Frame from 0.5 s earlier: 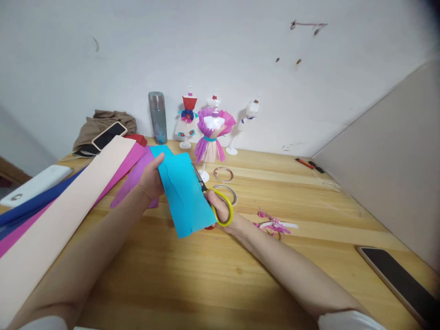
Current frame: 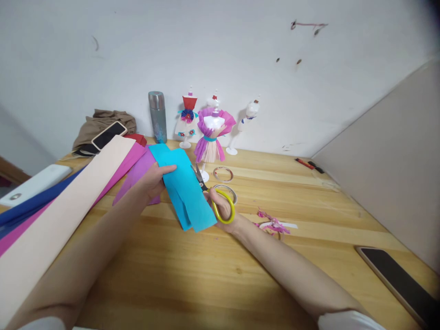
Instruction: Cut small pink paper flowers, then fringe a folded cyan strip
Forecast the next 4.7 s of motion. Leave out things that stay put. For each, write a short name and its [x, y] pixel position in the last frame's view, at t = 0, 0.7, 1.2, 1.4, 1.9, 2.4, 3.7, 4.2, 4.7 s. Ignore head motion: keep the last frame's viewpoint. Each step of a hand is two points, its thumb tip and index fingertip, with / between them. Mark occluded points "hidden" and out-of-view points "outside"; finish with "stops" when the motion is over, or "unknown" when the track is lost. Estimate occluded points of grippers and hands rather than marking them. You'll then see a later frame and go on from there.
left hand: [181, 164]/[182, 161] [179, 161]/[182, 159] [185, 164]/[186, 160] [185, 164]/[186, 156] [186, 165]/[186, 157] [185, 165]/[186, 155] [185, 166]/[193, 162] unknown

